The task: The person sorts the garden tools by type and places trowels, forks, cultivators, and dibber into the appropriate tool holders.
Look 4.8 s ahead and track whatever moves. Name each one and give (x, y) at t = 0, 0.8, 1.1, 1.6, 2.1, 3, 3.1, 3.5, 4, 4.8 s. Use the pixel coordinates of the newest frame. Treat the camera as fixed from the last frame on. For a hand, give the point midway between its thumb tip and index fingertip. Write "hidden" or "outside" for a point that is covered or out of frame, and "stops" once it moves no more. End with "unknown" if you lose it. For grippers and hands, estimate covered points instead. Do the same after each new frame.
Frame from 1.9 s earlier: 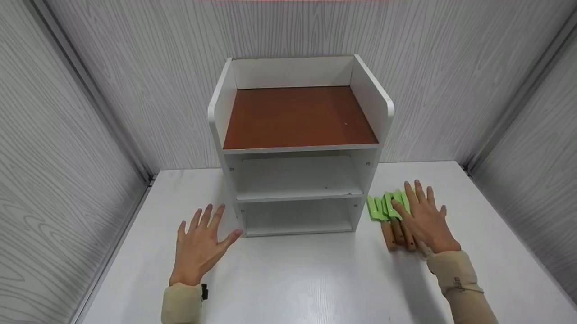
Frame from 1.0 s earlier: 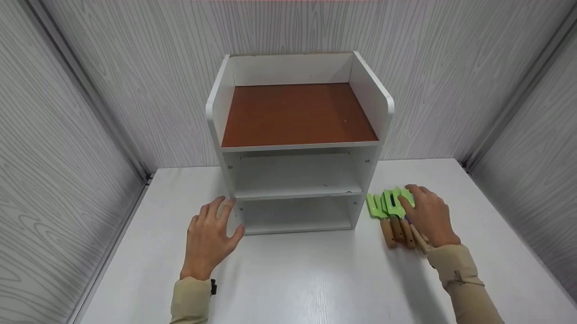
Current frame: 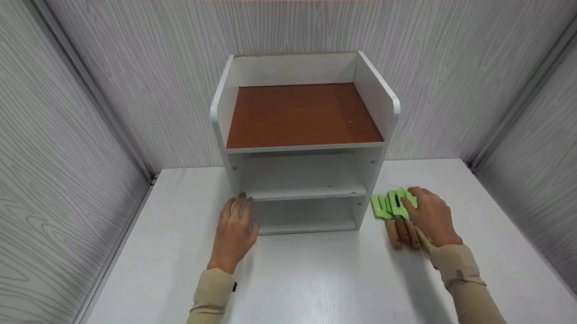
right hand: (402, 190) (406, 195) (406, 198) (408, 203) (407, 205) (388, 208) (388, 208) (387, 212) (388, 222) (378, 226)

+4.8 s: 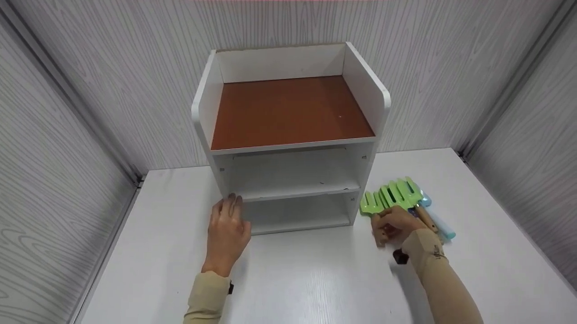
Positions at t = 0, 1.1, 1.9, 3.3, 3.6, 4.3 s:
green garden fork with wooden handle: (374, 214) (375, 212) (380, 209) (389, 199) (389, 199) (385, 191)
right hand: (372, 220) (373, 214) (378, 213) (388, 207) (388, 206) (381, 200)

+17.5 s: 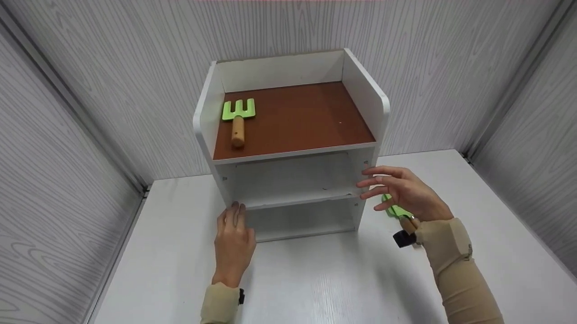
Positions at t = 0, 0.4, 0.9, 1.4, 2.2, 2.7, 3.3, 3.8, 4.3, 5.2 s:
right hand: (364, 173) (370, 177) (379, 175) (388, 174) (405, 177) (413, 184) (416, 194) (419, 202) (418, 208) (418, 215)

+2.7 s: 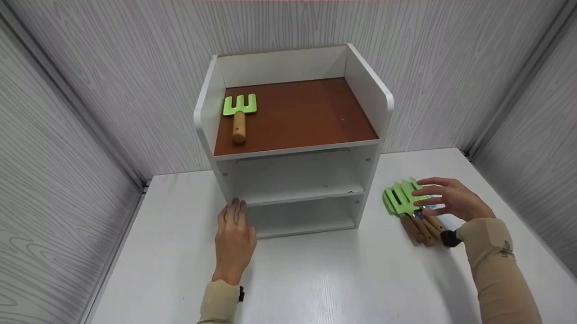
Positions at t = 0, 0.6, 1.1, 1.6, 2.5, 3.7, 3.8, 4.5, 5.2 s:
right hand: (414, 182) (417, 192) (420, 200) (420, 206) (418, 213) (409, 220) stops

